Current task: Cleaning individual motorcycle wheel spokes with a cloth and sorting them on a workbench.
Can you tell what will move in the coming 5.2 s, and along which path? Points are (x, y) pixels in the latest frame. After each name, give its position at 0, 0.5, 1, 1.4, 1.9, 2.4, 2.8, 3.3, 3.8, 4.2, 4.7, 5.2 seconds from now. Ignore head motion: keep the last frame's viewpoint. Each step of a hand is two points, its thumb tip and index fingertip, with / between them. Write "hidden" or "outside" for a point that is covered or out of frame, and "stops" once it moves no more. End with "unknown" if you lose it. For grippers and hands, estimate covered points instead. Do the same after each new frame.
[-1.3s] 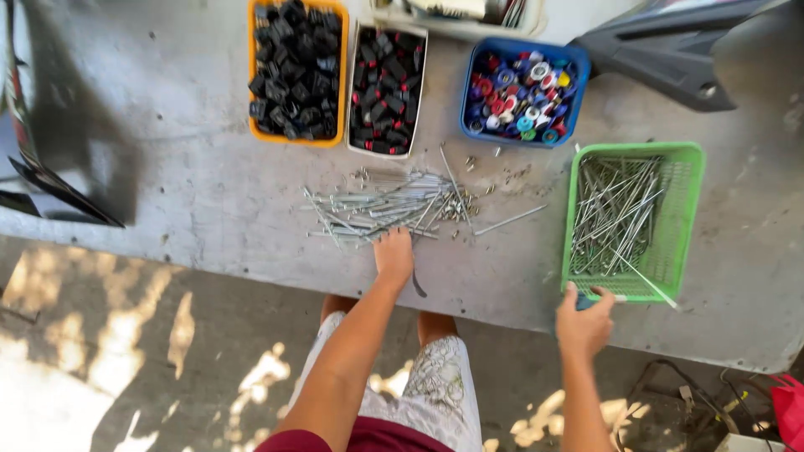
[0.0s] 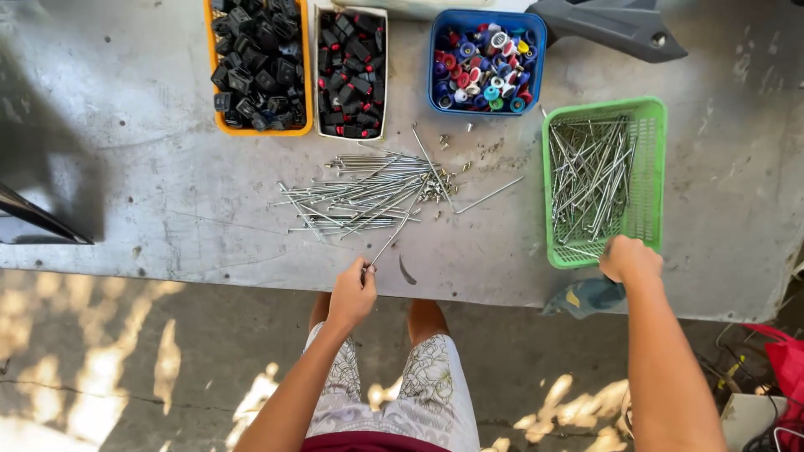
blue-grey cloth: (585, 298) (576, 265) (446, 392) outside outside outside outside outside (521, 357) (589, 271) (590, 260) (454, 294)
silver wheel spoke: (392, 236) (400, 248) (470, 349) (508, 408) outside outside hidden outside (485, 333) (610, 199) hidden hidden
silver wheel spoke: (433, 167) (433, 167) (433, 167) (433, 167) (433, 167) (433, 167) (433, 167) (433, 167) (433, 167) (433, 167) (451, 153) (480, 243)
left hand: (369, 273)/(375, 275) (374, 292)/(389, 278) (423, 399)/(425, 417) (442, 448)/outside outside unknown
right hand: (607, 259)/(611, 255) (598, 226)/(624, 218) (490, 342)/(472, 313) (569, 378)/(546, 347) outside outside outside outside (527, 320)/(520, 317) (640, 243)/(637, 236) (626, 276)/(643, 271) (468, 279)/(463, 246)

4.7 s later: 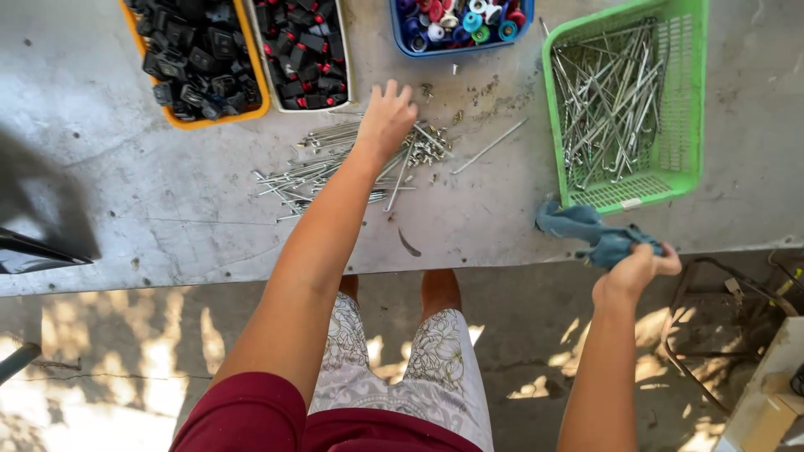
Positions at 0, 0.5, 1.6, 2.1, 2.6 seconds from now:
blue-grey cloth: (597, 235) (421, 313) hidden outside hidden
silver wheel spoke: (425, 133) (448, 238) hidden outside hidden
left hand: (403, 111)/(402, 111) (379, 306)/(384, 314) outside outside unknown
right hand: (640, 249)/(660, 241) (433, 294)/(425, 253) unknown

